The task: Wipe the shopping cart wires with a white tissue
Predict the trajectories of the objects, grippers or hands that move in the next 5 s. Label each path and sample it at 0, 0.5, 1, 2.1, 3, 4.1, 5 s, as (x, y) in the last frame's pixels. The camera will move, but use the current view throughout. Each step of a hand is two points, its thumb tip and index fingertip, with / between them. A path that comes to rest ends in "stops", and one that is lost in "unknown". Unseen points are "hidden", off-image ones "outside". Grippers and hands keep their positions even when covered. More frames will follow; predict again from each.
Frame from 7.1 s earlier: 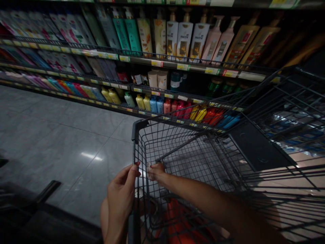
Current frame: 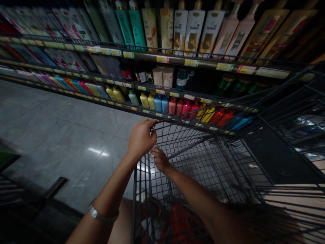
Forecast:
white tissue: (153, 151) (154, 159) hidden (154, 158) (163, 161) (163, 162) (161, 154)
left hand: (153, 130)/(157, 120) (155, 128)/(158, 120) (156, 130)/(159, 121) (158, 130)/(160, 123) (158, 135)/(158, 120) (158, 173)/(156, 158) (158, 172)/(158, 160)
right hand: (152, 157)/(147, 157) (156, 166)/(151, 167) (156, 159)/(150, 153) (154, 163)/(148, 160) (164, 155)/(164, 154) (168, 168)/(166, 170) (162, 155)/(157, 155)

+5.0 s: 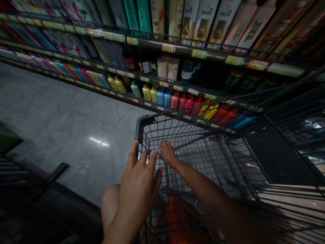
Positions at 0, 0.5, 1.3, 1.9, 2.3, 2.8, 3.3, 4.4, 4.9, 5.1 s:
white tissue: (160, 147) (165, 149) (163, 165) (167, 148) (168, 161) (169, 146) (165, 146) (167, 157) (173, 145) (171, 149)
left hand: (158, 164)/(158, 152) (159, 164)/(159, 153) (159, 165)/(158, 165) (157, 164)/(157, 169) stops
right hand: (162, 148)/(157, 148) (168, 152)/(162, 150) (166, 167)/(162, 168) (170, 148)/(163, 146) (171, 163)/(166, 164) (174, 145)/(172, 143) (167, 154)/(160, 148) (168, 164)/(166, 165) (174, 145)/(170, 145) (174, 150)/(170, 149)

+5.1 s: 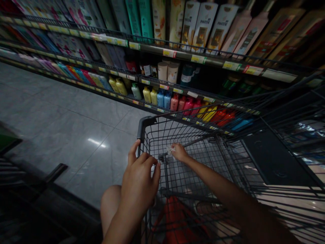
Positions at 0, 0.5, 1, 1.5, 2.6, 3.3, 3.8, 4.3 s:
white tissue: (171, 150) (176, 155) (175, 147) (174, 161) (176, 159) (172, 149) (185, 150) (194, 142)
right hand: (173, 151)/(170, 150) (178, 156)/(174, 155) (178, 147)/(174, 144) (175, 165)/(171, 163) (177, 161)/(174, 162) (174, 150)/(168, 150) (190, 149)/(184, 150) (193, 142)/(190, 140)

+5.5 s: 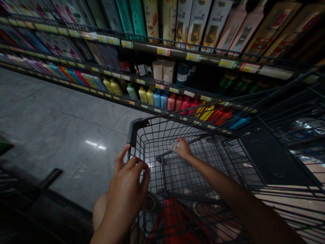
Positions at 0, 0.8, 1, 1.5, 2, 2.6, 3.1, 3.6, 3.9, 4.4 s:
white tissue: (176, 146) (175, 156) (178, 171) (185, 147) (182, 171) (176, 157) (180, 179) (174, 160) (175, 160) (170, 176)
right hand: (176, 148)/(175, 144) (177, 159)/(173, 157) (181, 172)/(175, 172) (187, 148)/(182, 144) (185, 176)/(178, 174) (178, 160)/(173, 158) (184, 185)/(179, 184) (178, 163)/(173, 160) (178, 165)/(173, 163) (175, 178)/(170, 179)

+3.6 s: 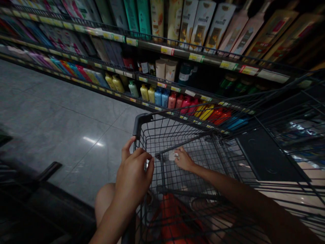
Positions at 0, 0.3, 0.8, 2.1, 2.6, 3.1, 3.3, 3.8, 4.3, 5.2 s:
white tissue: (174, 156) (175, 156) (169, 170) hidden (162, 168) (162, 196) (168, 207) (160, 187) (173, 180) (193, 169)
left hand: (153, 159)/(153, 163) (152, 158)/(153, 163) (152, 158)/(154, 162) (151, 156)/(152, 160) (152, 157)/(153, 161) (150, 157)/(152, 161) (150, 157)/(152, 161) (149, 157)/(150, 157) (175, 165)/(174, 163) (169, 153)/(170, 150)
right hand: (177, 159)/(173, 156) (178, 161)/(172, 159) (174, 173)/(170, 173) unknown

